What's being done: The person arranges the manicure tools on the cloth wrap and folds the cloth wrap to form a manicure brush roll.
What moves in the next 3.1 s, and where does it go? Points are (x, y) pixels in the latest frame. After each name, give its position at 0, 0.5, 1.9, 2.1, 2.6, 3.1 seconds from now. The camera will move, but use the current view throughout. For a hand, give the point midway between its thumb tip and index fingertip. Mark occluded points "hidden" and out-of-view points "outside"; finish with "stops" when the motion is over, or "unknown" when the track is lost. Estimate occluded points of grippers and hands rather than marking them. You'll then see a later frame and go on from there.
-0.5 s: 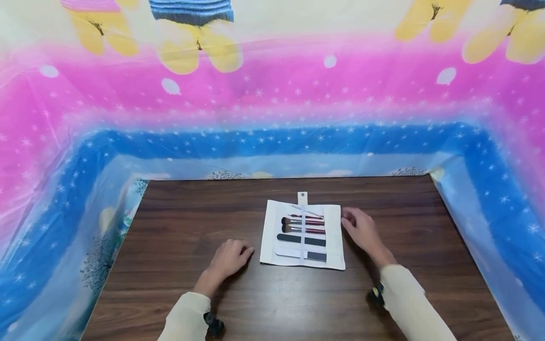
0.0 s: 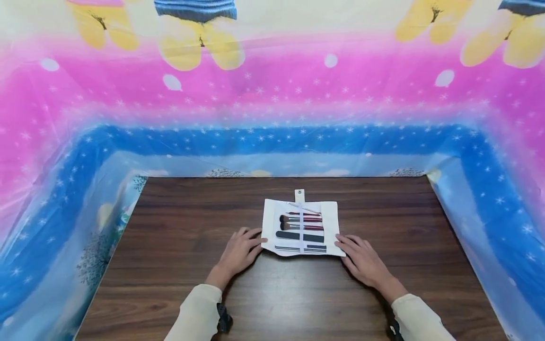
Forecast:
left hand: (260, 239) (261, 235) (267, 223) (265, 221) (288, 219) (286, 221)
right hand: (328, 246) (330, 236) (328, 223) (329, 218) (324, 209) (298, 201)

